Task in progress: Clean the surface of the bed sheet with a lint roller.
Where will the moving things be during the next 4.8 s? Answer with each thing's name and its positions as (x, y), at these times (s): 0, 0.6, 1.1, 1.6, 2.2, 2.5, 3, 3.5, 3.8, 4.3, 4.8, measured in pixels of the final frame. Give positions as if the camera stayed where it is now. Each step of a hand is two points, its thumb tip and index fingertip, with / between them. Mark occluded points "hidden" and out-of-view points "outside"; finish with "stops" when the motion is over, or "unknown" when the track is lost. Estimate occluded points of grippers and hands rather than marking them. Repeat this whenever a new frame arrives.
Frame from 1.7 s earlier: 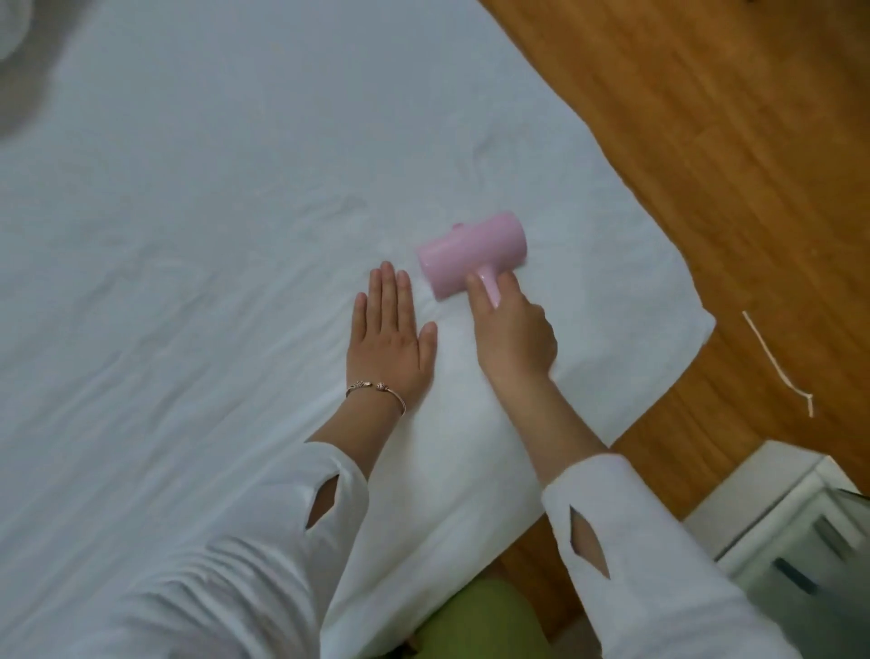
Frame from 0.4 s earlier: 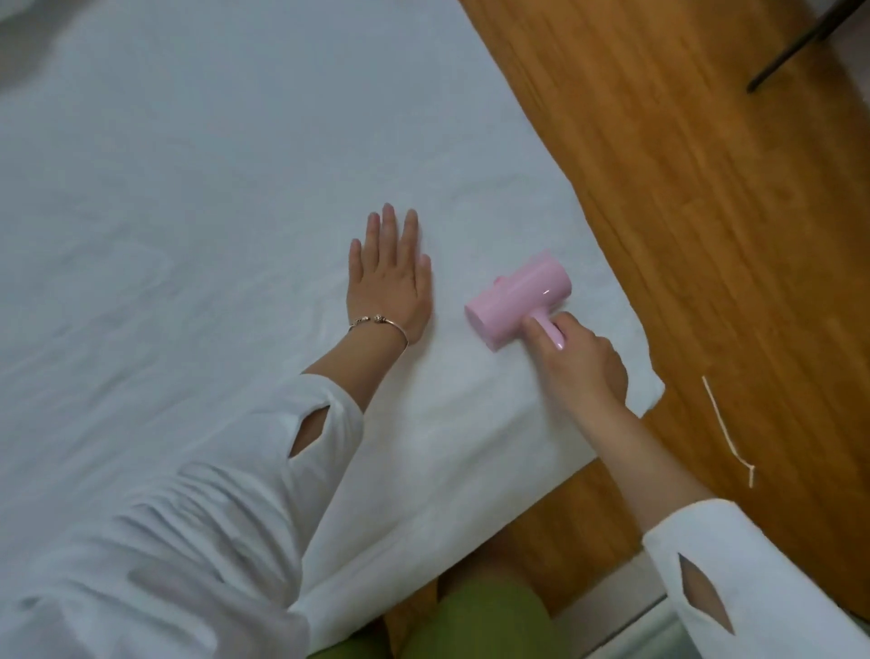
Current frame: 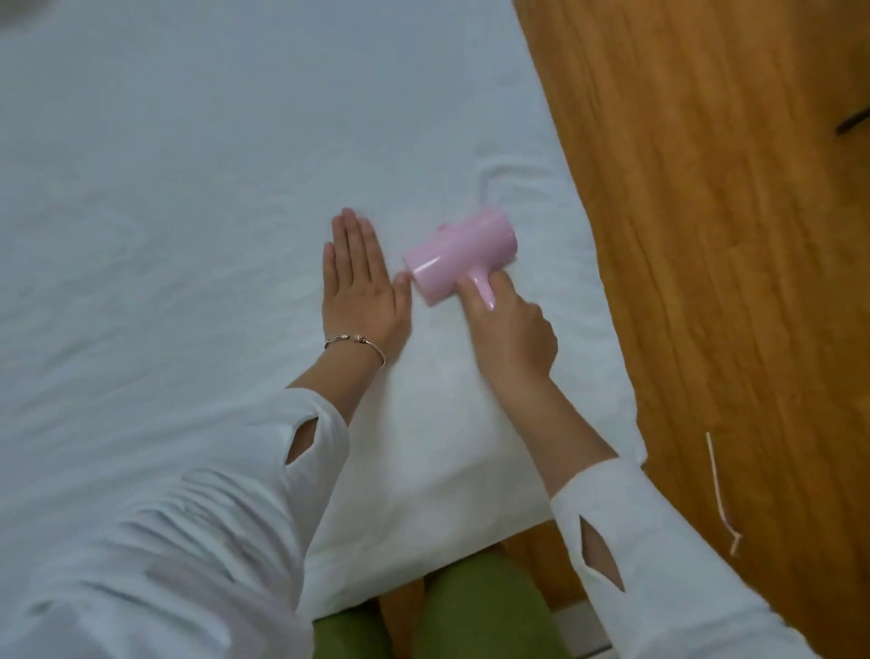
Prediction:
pink lint roller: (462, 257) (419, 184) (556, 447) (572, 467) (330, 506) (391, 534) (77, 521) (8, 547) outside outside outside
left hand: (393, 270)/(355, 220) (387, 286)/(351, 238) (439, 421)/(440, 367) (463, 460)/(433, 375) (308, 593)/(222, 482) (258, 628)/(168, 523) (172, 624)/outside (138, 631)/outside outside outside outside
right hand: (468, 281)/(486, 296) (423, 196)/(440, 216) (562, 456)/(571, 476) (577, 483)/(588, 498) (353, 500)/(403, 501) (414, 514)/(457, 513) (104, 506)/(178, 487) (41, 526)/(118, 509) outside/(31, 538) outside outside

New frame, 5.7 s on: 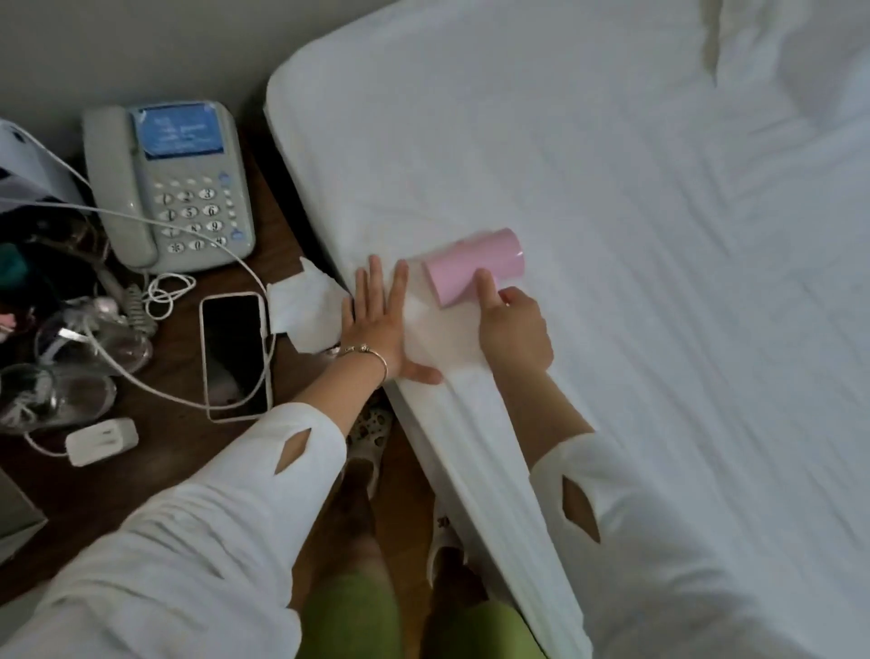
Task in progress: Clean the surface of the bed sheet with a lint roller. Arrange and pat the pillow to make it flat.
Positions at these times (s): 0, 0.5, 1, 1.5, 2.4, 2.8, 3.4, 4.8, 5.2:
pink lint roller: (476, 268) (459, 244) (399, 107) (378, 66) (359, 101) (363, 105) (363, 105) hidden hidden
left hand: (448, 383)/(398, 258) (402, 266)/(350, 154) (401, 272)/(347, 157) (395, 266)/(350, 166) (373, 237)/(319, 173) (414, 325)/(407, 244) (563, 556)/(556, 513) outside outside
right hand: (488, 269)/(486, 314) (473, 251)/(476, 300) (406, 109)/(416, 165) (383, 50)/(393, 117) (374, 168)/(396, 136) (434, 307)/(475, 282) (571, 612)/(585, 606) outside outside

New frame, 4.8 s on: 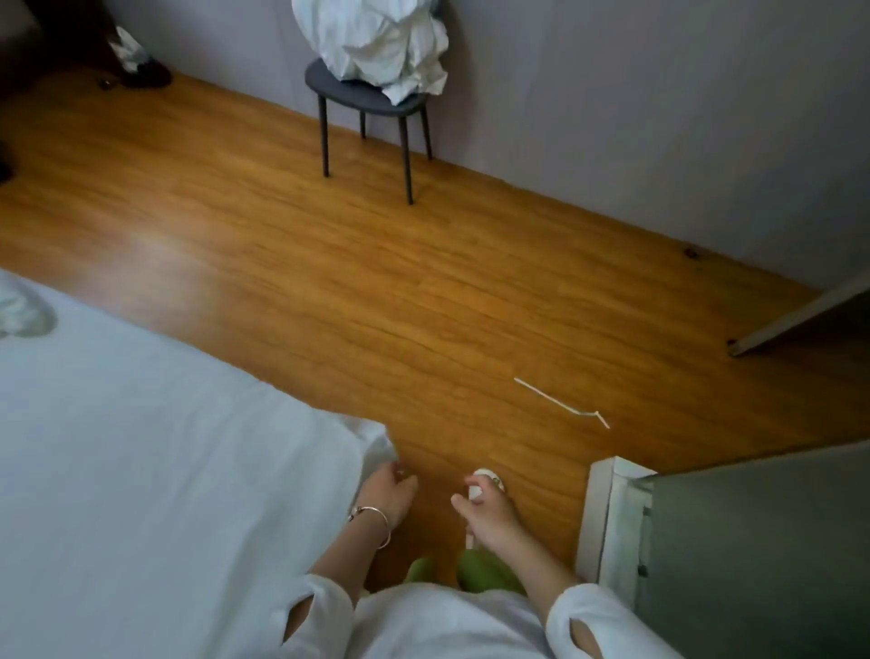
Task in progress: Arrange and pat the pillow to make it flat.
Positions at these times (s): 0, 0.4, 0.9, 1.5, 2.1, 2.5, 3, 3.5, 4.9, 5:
left hand: (415, 477)/(403, 467) (422, 311)/(405, 315) (259, 138)/(243, 150) (34, 15)/(30, 34) outside outside outside outside unknown
right hand: (452, 495)/(459, 485) (444, 306)/(447, 306) (288, 129)/(300, 141) (52, 13)/(57, 19) outside outside outside outside unknown

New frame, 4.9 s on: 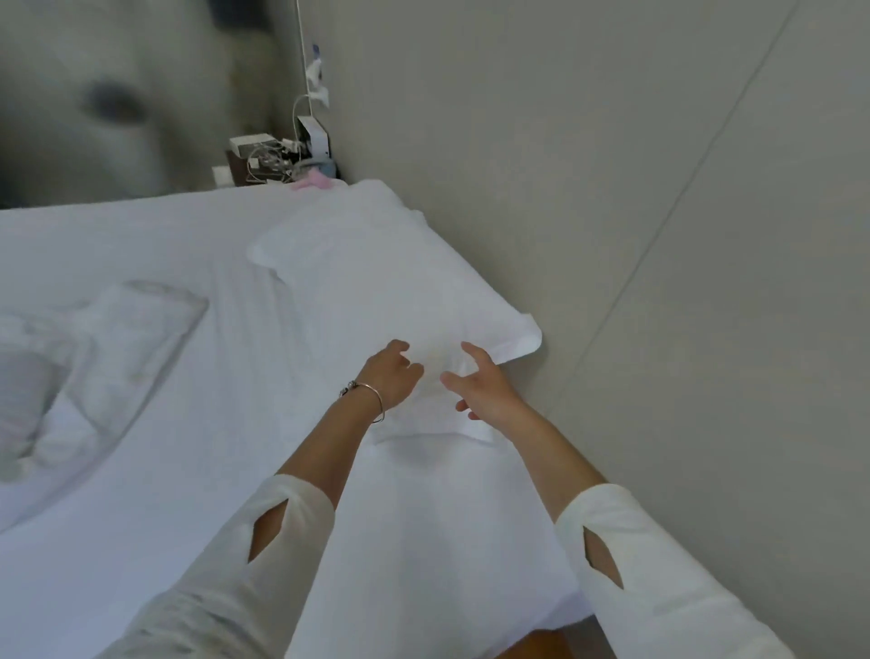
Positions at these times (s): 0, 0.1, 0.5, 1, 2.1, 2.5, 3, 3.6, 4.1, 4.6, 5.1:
white pillow: (401, 285) (401, 285) (395, 307) (399, 314) (181, 534) (120, 540) stops
white pillow: (428, 419) (428, 419) (428, 419) (428, 419) (428, 419) (428, 419) (387, 304) (447, 388) (466, 432) (454, 415) (421, 415)
left hand: (421, 365)/(410, 348) (406, 328)/(395, 313) (393, 255)/(351, 248) (389, 281)/(368, 267) (127, 517)/(63, 498) (298, 347)/(285, 335) (377, 362)/(335, 345) (466, 457)/(404, 439) (451, 436)/(411, 432) (425, 364)/(368, 367) (398, 363)/(349, 356)
right hand: (442, 371)/(462, 343) (431, 330)/(451, 311) (402, 248)/(433, 232) (411, 290)/(433, 258) (222, 510)/(216, 455) (323, 359)/(353, 309) (410, 355)/(451, 324) (510, 440)/(533, 389) (517, 426)/(533, 391) (468, 360)/(515, 338) (440, 361)/(475, 342)

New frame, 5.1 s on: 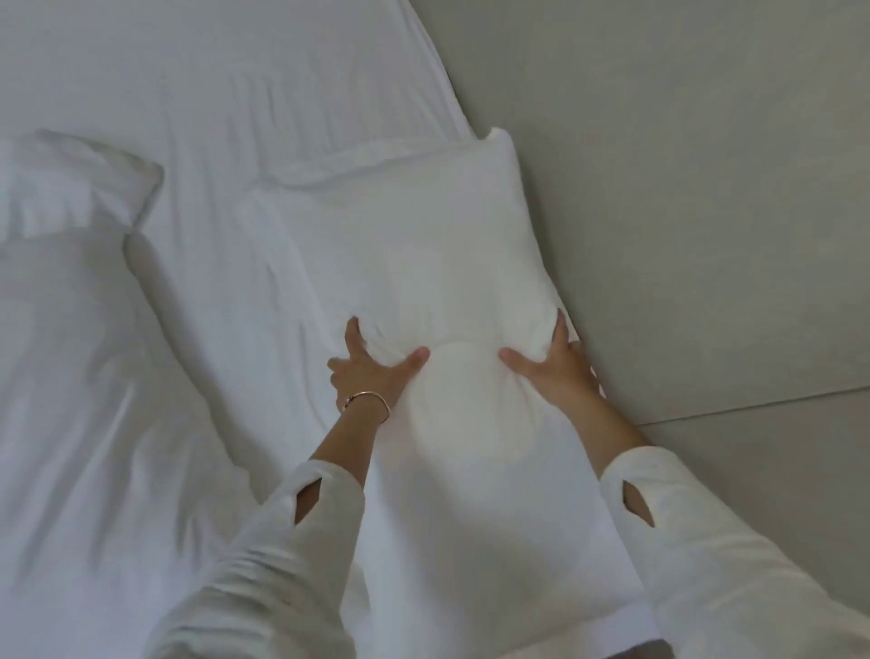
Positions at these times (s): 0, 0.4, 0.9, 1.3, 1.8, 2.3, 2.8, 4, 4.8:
white pillow: (95, 448) (95, 448) (95, 448) (95, 448) (210, 463) (151, 550) outside outside outside
white pillow: (455, 380) (455, 392) (457, 389) (455, 320) stops
left hand: (428, 346)/(352, 318) (486, 421)/(458, 371) (470, 534)/(447, 478) (128, 654)/(95, 597) outside outside unknown
right hand: (497, 348)/(557, 309) (502, 424)/(527, 369) (540, 487)/(554, 437) (230, 597)/(250, 529) (40, 497)/(149, 391) outside unknown

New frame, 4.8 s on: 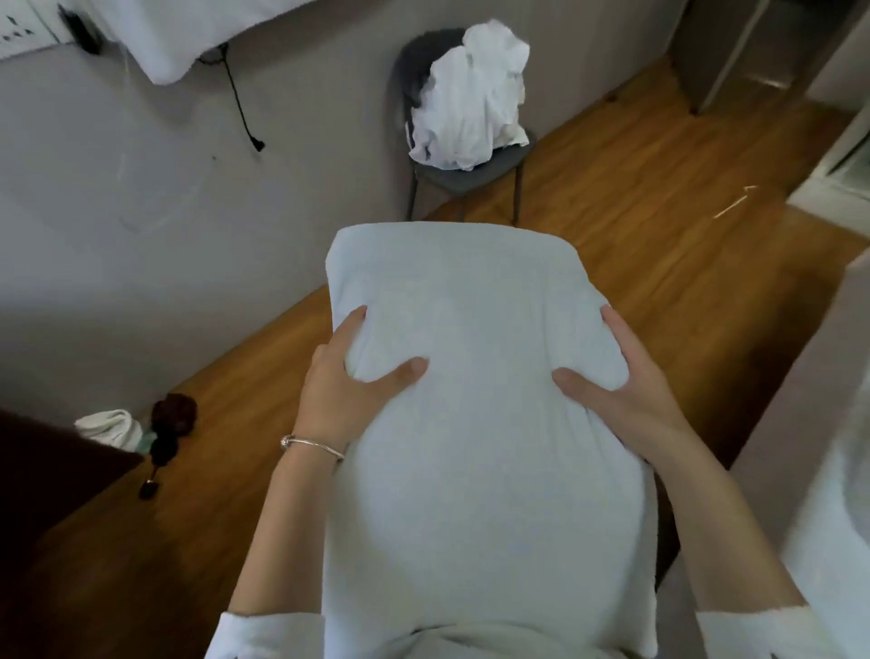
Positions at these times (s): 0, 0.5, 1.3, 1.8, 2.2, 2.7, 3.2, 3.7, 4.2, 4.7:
white pillow: (487, 435) (605, 167) (839, 31) outside outside outside outside outside outside hidden
left hand: (424, 360)/(367, 301) (592, 96)/(565, 73) outside outside outside outside outside outside unknown
right hand: (555, 368)/(604, 303) (671, 124)/(728, 106) outside outside outside outside outside outside unknown

